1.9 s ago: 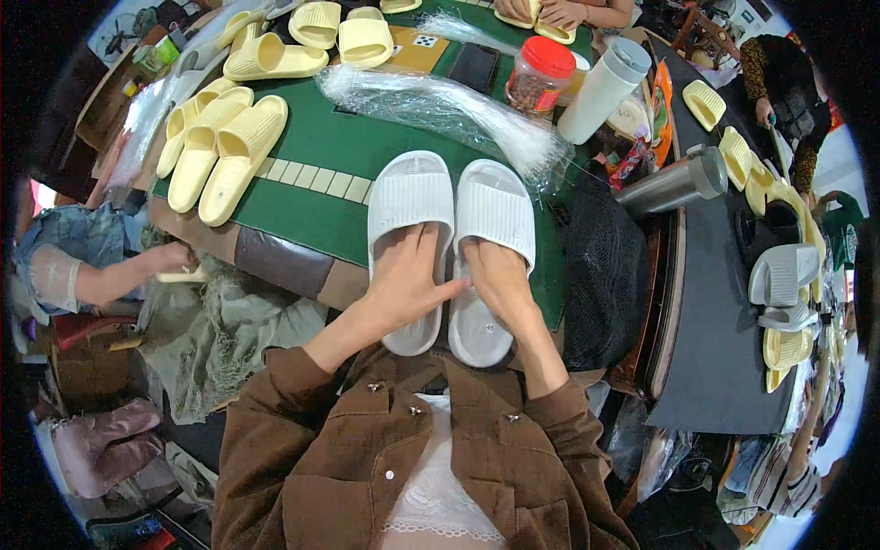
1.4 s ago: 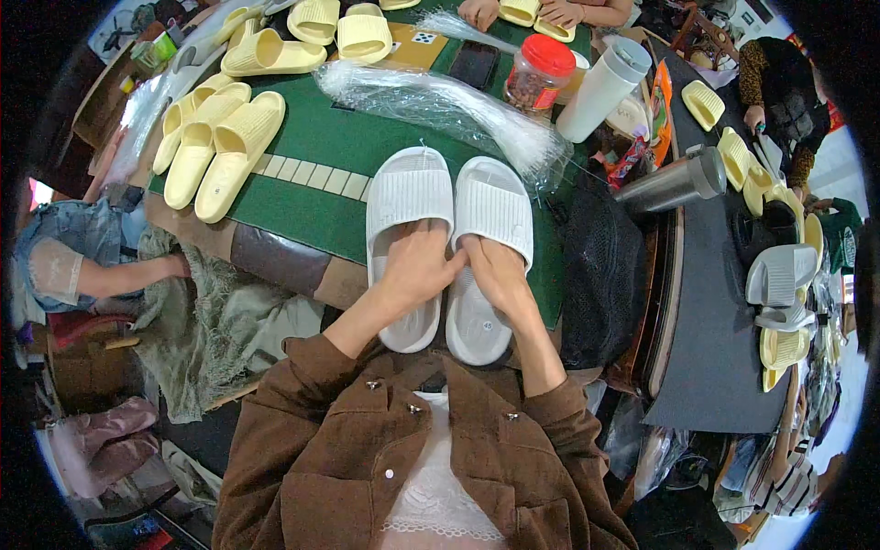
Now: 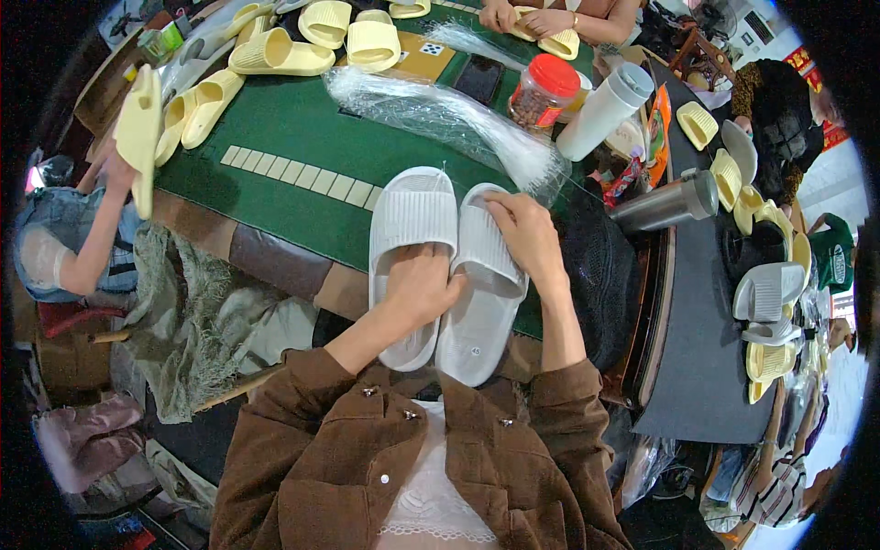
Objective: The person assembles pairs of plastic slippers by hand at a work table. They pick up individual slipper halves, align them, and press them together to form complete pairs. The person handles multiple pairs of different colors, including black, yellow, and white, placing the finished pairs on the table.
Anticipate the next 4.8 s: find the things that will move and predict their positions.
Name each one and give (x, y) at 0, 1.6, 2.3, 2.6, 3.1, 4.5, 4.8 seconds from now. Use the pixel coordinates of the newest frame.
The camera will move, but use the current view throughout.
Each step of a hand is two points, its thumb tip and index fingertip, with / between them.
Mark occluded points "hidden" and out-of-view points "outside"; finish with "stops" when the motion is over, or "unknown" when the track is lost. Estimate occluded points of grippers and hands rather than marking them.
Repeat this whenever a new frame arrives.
clear plastic tie: (447, 186) (472, 190) (478, 187) (480, 185) (477, 182) (469, 181) (477, 184)
left hand: (460, 273)/(437, 254) (469, 209)/(470, 191) (472, 186)/(478, 173) (474, 188)/(474, 177) (473, 184)/(471, 178) (465, 176)/(468, 174) (472, 184)/(473, 183)
right hand: (499, 204)/(494, 195) (478, 190)/(477, 182) (486, 181)/(483, 179) (488, 182)/(486, 181) (479, 188)/(491, 173) (475, 192)/(472, 186) (477, 191)/(476, 184)

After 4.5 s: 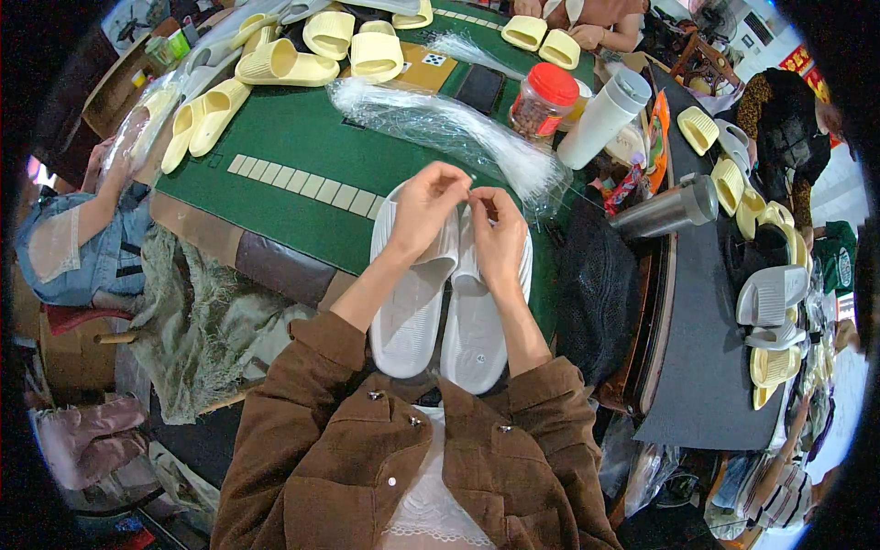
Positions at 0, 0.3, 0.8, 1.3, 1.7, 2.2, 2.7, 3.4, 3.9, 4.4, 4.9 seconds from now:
white slipper, left foot: (774, 337) (774, 337) (774, 337) (774, 337) (774, 337) (774, 337) (774, 337) (777, 336) (746, 358) (718, 363) (699, 364)
white slipper, right foot: (771, 296) (771, 296) (771, 296) (771, 296) (771, 296) (771, 296) (771, 296) (771, 296) (771, 296) (771, 296) (725, 307)
clear plastic tie: (470, 190) (478, 193) (472, 192) (473, 193) (480, 181) (557, 282) (687, 352) hidden hidden hidden hidden
left hand: (466, 185)/(469, 183) (473, 193)/(474, 192) (467, 192)/(471, 188) (466, 200)/(468, 192) (465, 194)/(465, 176) (455, 182)/(466, 178) (451, 184)/(462, 181) (454, 188)/(461, 187) (458, 189)/(467, 188) (456, 188)/(464, 185) (428, 305)/(454, 276)
right hand: (476, 201)/(474, 195) (478, 200)/(477, 193) (476, 200)/(477, 188) (473, 197)/(477, 192) (507, 191)/(505, 190) (637, 308)/(636, 293) (768, 424)/(770, 414) (759, 324)/(752, 338) (732, 383)/(720, 380) (737, 407)/(722, 380) (731, 351)/(743, 333)

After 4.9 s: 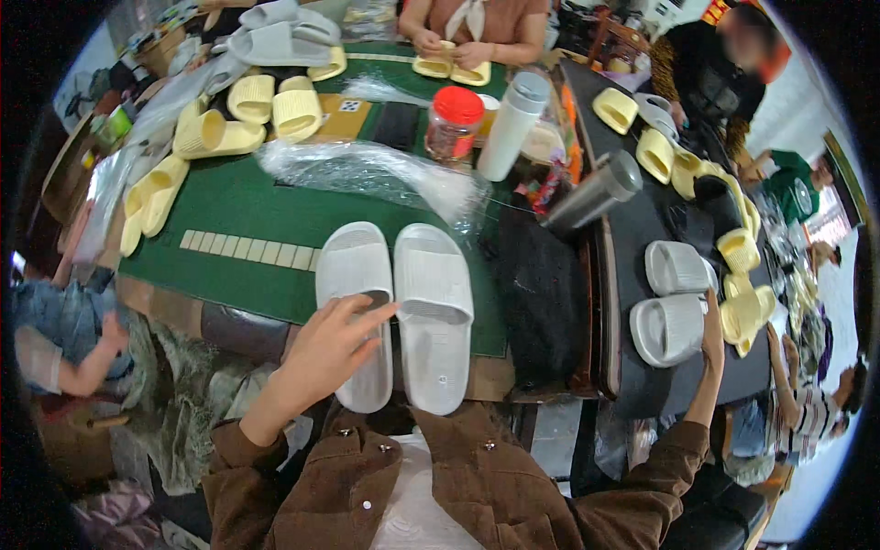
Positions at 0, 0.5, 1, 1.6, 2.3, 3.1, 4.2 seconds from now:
white slipper, left foot: (355, 313) (347, 313) (170, 244) (157, 245) stops
white slipper, right foot: (433, 315) (420, 308) (211, 236) (193, 237) stops
white slipper, left foot: (670, 330) (647, 332) (646, 332) (587, 326) (356, 297) (354, 301) (370, 315)
white slipper, right foot: (681, 268) (674, 297) (675, 298) (635, 300) (439, 298) (424, 307) (436, 322)
left hand: (374, 342)/(392, 309) (395, 331)/(392, 300) (186, 239)/(189, 223) (235, 253)/(232, 228) (320, 271)/(323, 243) (393, 288)/(401, 249) (414, 306)/(420, 269)
right hand: (698, 308)/(707, 286) (675, 330)/(684, 314) (674, 331)/(683, 311) (621, 323)/(629, 315) (425, 308)/(424, 288) (599, 176)/(577, 153) (462, 194)/(454, 189)

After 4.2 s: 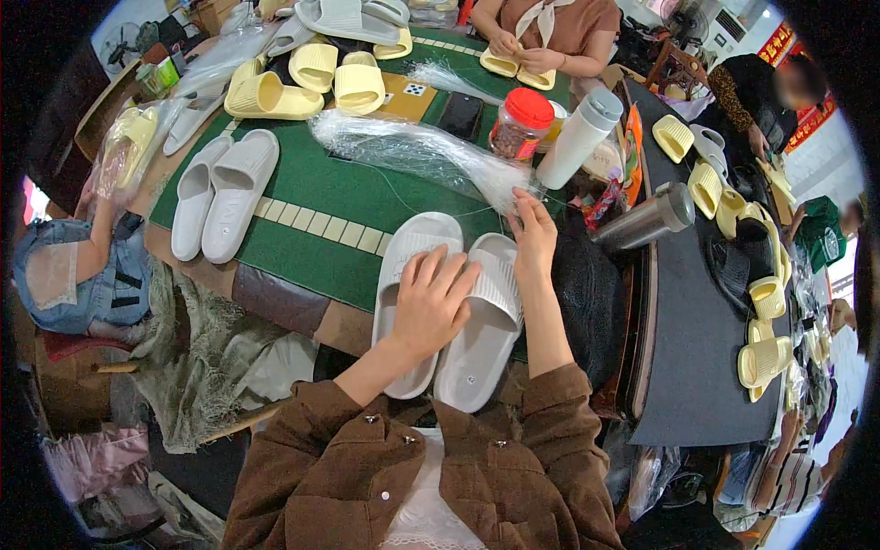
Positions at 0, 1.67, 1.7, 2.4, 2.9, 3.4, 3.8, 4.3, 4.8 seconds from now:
clear plastic tie: hidden (515, 216) (515, 218) (510, 315) (497, 365) (475, 426) (443, 370) (447, 325) (449, 318)
left hand: (461, 300)/(474, 264) (470, 301)/(473, 267) (469, 300)/(472, 267) (470, 317)/(478, 309) (418, 354)/(425, 346) (422, 413)/(433, 406) (417, 364)/(424, 318) (444, 364)/(463, 314) (452, 360)/(462, 316)
right hand: (523, 197)/(514, 191) (530, 209)/(519, 203) (532, 210)/(522, 204) (556, 309)/(535, 304) (572, 333)/(570, 307) (506, 352)/(499, 348) (474, 341)/(483, 307) (465, 299)/(465, 302) (466, 294)/(467, 301)

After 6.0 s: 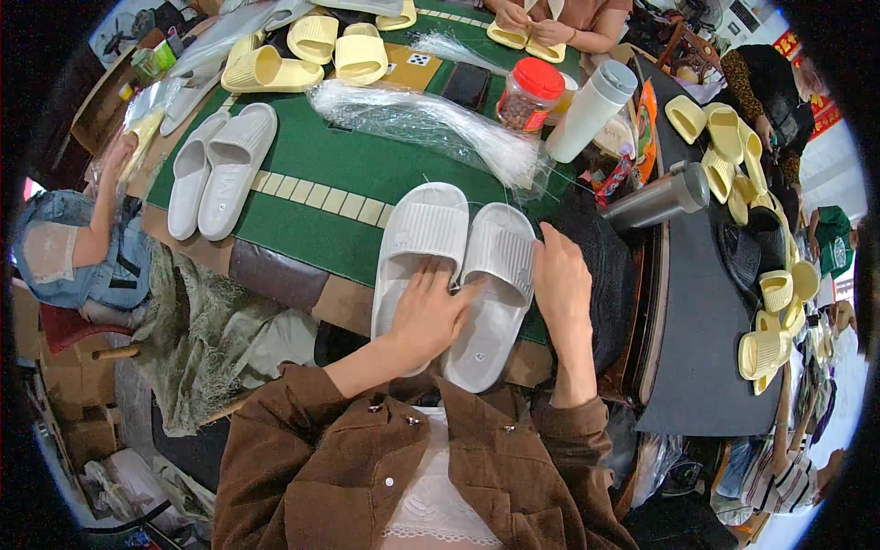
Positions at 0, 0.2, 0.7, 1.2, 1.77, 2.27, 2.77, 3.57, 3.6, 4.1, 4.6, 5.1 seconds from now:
clear plastic tie: (461, 285) (461, 282) (460, 212) (441, 193) (480, 194) (482, 191) (480, 195) (475, 192) (475, 192) (489, 204) (623, 325) hidden
left hand: (463, 308)/(480, 280) (462, 307)/(481, 279) (462, 308)/(479, 279) (462, 313)/(473, 283) (472, 201)/(480, 187) (469, 196)/(472, 198) (471, 204)/(470, 204) (468, 206)/(471, 200) (468, 206)/(471, 200) (460, 199)/(468, 195) (448, 190)/(463, 182) (460, 202)/(467, 200)
right hand: (541, 240)/(548, 224) (526, 229)/(534, 218) (464, 197)/(467, 179) (438, 185)/(448, 189) (488, 190)/(479, 195) (498, 195)/(494, 188) (488, 199)/(479, 188) (495, 195)/(479, 187) (491, 195)/(475, 188) (546, 210)/(516, 190) (719, 353)/(678, 321) (746, 358)/(766, 368)

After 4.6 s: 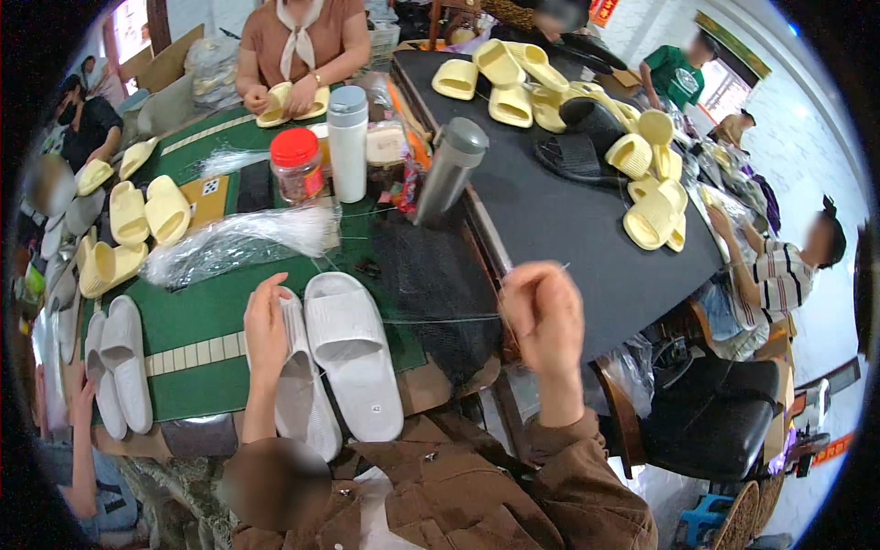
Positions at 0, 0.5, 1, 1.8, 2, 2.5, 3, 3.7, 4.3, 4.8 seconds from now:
white slipper, left foot: (297, 378) (297, 378) (293, 381) (291, 381) (282, 385) (287, 375) (139, 380) (106, 393) stops
white slipper, right foot: (353, 355) (353, 355) (353, 355) (353, 355) (354, 355) (358, 351) (174, 360) (128, 374) stops
yellow slipper: (653, 216) (652, 214) (654, 215) (599, 292) (599, 291) (598, 290) (597, 290) (581, 297) (578, 293) (587, 304)
yellow slipper: (665, 209) (665, 209) (665, 209) (665, 209) (665, 209) (665, 209) (665, 209) (665, 209) (597, 211) (570, 241)
left hand: (273, 292)/(282, 277) (287, 296)/(293, 290) (295, 296)/(297, 292) (296, 294)/(300, 288) (298, 314)/(303, 302) (349, 376)/(334, 347) (154, 375)/(151, 366) (169, 371)/(156, 348) (224, 366)/(220, 346) (226, 365)/(224, 347)
right hand: (559, 274)/(499, 275) (647, 231)/(673, 224) (653, 226)/(667, 193) (596, 313)/(624, 259) (597, 311)/(624, 256) (590, 309)/(623, 258) (590, 313)/(624, 259) (570, 303)/(613, 266) (597, 232)/(602, 232) (609, 245)/(599, 242)

